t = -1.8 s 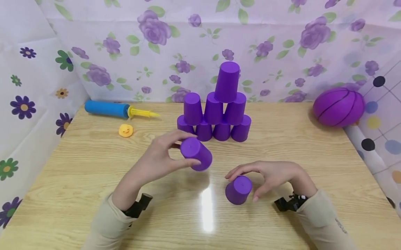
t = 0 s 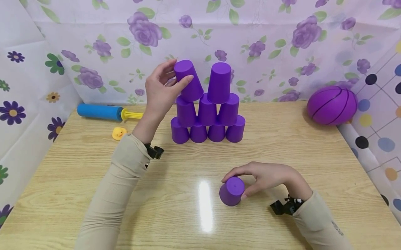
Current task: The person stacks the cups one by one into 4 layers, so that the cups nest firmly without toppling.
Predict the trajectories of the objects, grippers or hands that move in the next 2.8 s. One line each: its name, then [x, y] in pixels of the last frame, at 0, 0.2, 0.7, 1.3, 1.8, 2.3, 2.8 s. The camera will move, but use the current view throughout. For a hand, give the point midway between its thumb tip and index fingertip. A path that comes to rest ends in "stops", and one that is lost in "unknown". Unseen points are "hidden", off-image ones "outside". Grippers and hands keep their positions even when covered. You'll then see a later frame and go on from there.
purple plastic cup: [232, 191] [232, 191] [230, 190] [230, 190] [228, 174] [232, 125] [218, 79]
left hand: [183, 70] [186, 73] [188, 76] [192, 77] stops

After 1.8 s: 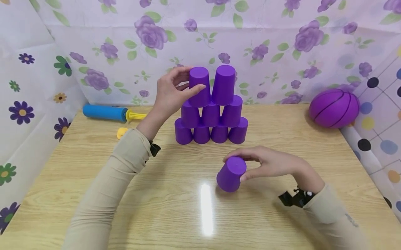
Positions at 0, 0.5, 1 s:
purple plastic cup: [231, 174] [236, 126] [223, 81]
right hand: [231, 168] [231, 121] [220, 74]

